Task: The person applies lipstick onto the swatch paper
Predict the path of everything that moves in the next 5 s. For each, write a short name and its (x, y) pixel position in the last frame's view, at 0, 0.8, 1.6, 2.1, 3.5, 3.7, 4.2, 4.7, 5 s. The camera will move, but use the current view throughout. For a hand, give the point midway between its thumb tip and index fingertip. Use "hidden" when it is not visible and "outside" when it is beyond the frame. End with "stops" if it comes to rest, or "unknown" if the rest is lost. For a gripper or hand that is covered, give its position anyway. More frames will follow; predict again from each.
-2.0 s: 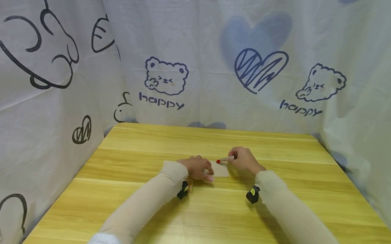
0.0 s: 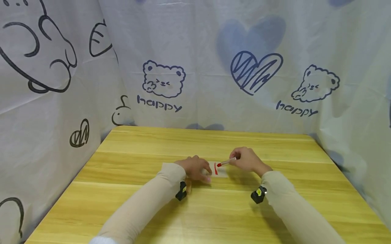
red lipstick in silver tube: (228, 161) (220, 153) (211, 159) (209, 159) (215, 162) (215, 165) (213, 167) (212, 165) (209, 165)
clear lipstick cap: (189, 188) (189, 188) (189, 188) (189, 188) (189, 188) (189, 188) (187, 187) (187, 175) (189, 171)
left hand: (210, 174) (205, 159) (208, 156) (206, 153) (192, 164) (189, 175) (189, 185) (190, 177) (191, 174)
right hand: (227, 159) (222, 151) (212, 156) (209, 156) (212, 162) (211, 164) (211, 166) (209, 164) (206, 164)

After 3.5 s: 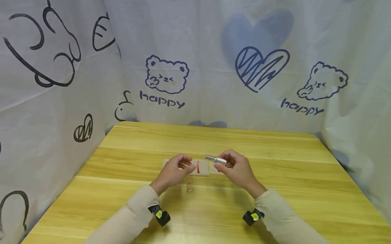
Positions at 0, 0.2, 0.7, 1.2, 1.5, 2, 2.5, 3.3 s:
red lipstick in silver tube: (218, 160) (217, 162) (216, 165) (214, 163) (212, 163) (208, 165) (209, 167) (220, 161)
clear lipstick cap: (190, 184) (190, 184) (189, 184) (189, 172) (191, 168) (195, 168) (198, 168) (216, 157)
left hand: (194, 162) (192, 173) (191, 183) (192, 174) (193, 171) (199, 167) (202, 167) (193, 159)
right hand: (214, 160) (214, 162) (213, 163) (212, 162) (209, 162) (209, 163) (208, 165) (217, 162)

